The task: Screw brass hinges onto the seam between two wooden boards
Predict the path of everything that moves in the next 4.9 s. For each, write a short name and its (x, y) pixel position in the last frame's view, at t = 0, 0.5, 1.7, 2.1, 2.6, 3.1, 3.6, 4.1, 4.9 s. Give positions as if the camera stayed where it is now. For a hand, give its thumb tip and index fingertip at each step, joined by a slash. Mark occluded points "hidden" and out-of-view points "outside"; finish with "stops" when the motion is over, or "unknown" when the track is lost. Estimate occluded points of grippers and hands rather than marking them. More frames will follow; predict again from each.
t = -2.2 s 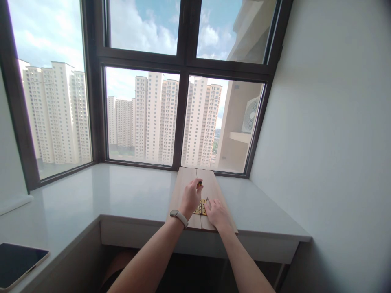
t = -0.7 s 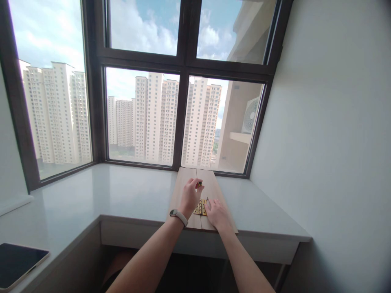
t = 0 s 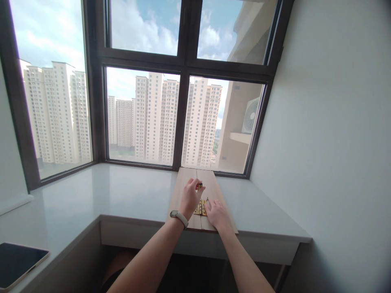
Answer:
small metal screw: hidden hidden hidden (208, 201) (207, 200) (207, 202) (206, 206) (205, 207) (205, 209)
left hand: (205, 186)/(204, 185) (203, 187)/(204, 183) (197, 181)/(198, 178) (199, 175)/(198, 172) (201, 177)/(201, 173) (202, 178)/(202, 174) (207, 184)/(209, 179) (207, 185)/(208, 180) (207, 183)/(210, 178)
right hand: (206, 204)/(210, 200) (206, 204)/(210, 201) (212, 199)/(211, 199) (209, 202)/(208, 201) (207, 202)/(206, 203) (206, 202)/(205, 203) (206, 205)/(205, 206) (205, 207)/(204, 207) (205, 207)/(205, 209)

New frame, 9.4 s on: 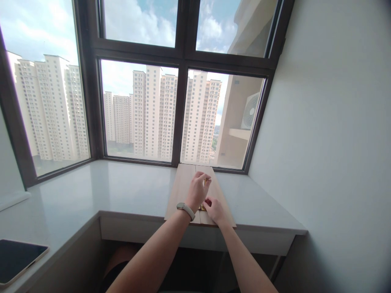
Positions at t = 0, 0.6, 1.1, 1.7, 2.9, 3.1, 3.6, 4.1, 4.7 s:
left hand: (209, 180)/(212, 179) (209, 180)/(213, 179) (208, 180)/(212, 177) (209, 181)/(213, 178) (211, 182)/(213, 180) (210, 181)/(213, 178) (209, 181)/(212, 177) (209, 181)/(211, 174) (199, 214)/(194, 194)
right hand: (204, 202)/(204, 204) (204, 202)/(204, 204) (205, 202)/(204, 204) (204, 203)/(204, 204) (204, 202)/(205, 204) (204, 202)/(204, 205) (205, 200)/(205, 198) (206, 183)/(207, 173) (206, 178)/(203, 175)

